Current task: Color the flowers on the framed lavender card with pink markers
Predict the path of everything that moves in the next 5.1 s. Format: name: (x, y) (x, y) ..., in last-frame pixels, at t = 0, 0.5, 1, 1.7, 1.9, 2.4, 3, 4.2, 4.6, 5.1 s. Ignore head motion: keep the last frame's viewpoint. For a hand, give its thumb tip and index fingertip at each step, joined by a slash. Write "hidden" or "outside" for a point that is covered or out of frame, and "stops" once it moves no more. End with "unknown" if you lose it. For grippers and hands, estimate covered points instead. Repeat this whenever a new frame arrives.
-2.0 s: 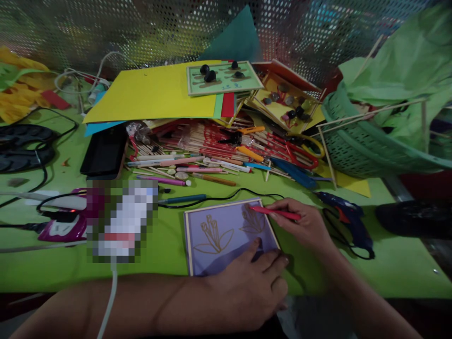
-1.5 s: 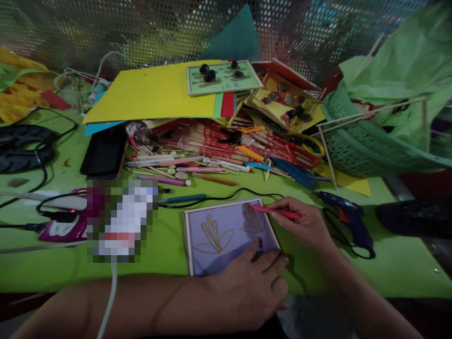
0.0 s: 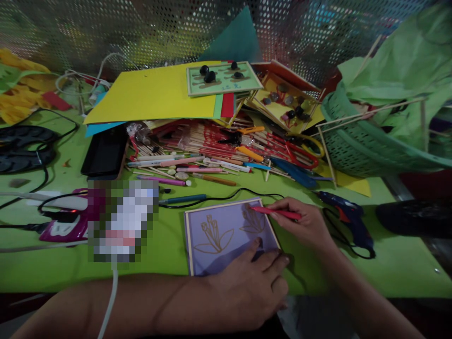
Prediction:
right hand: (271, 212)/(269, 211) (271, 210)/(270, 208) (271, 210)/(268, 208) (269, 212)/(266, 209) (270, 211)/(266, 207) (269, 212)/(266, 209) (273, 210)/(273, 207) (265, 203)/(270, 205) stops

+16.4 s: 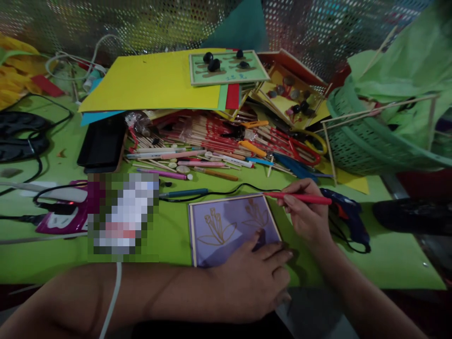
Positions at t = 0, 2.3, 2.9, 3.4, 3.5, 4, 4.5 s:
magenta-pink marker: (163, 173) (163, 173) (163, 173) (164, 163) (191, 166) (303, 206) (305, 199)
left hand: (292, 297)/(285, 275) (309, 273)/(300, 242) unknown

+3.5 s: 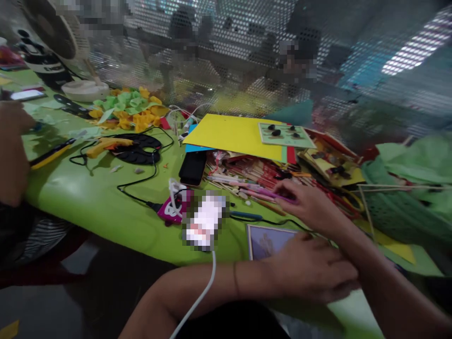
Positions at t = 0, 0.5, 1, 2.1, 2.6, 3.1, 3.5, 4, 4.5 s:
magenta-pink marker: (267, 193) (361, 244) (359, 242) (333, 242) stops
left hand: (360, 293)/(346, 277) (324, 246)/(312, 242) (352, 327)/(335, 306) (339, 329)/(325, 313) stops
right hand: (275, 198)/(273, 195) (363, 239)/(349, 240) (354, 239)/(355, 238) (321, 236)/(326, 240) stops

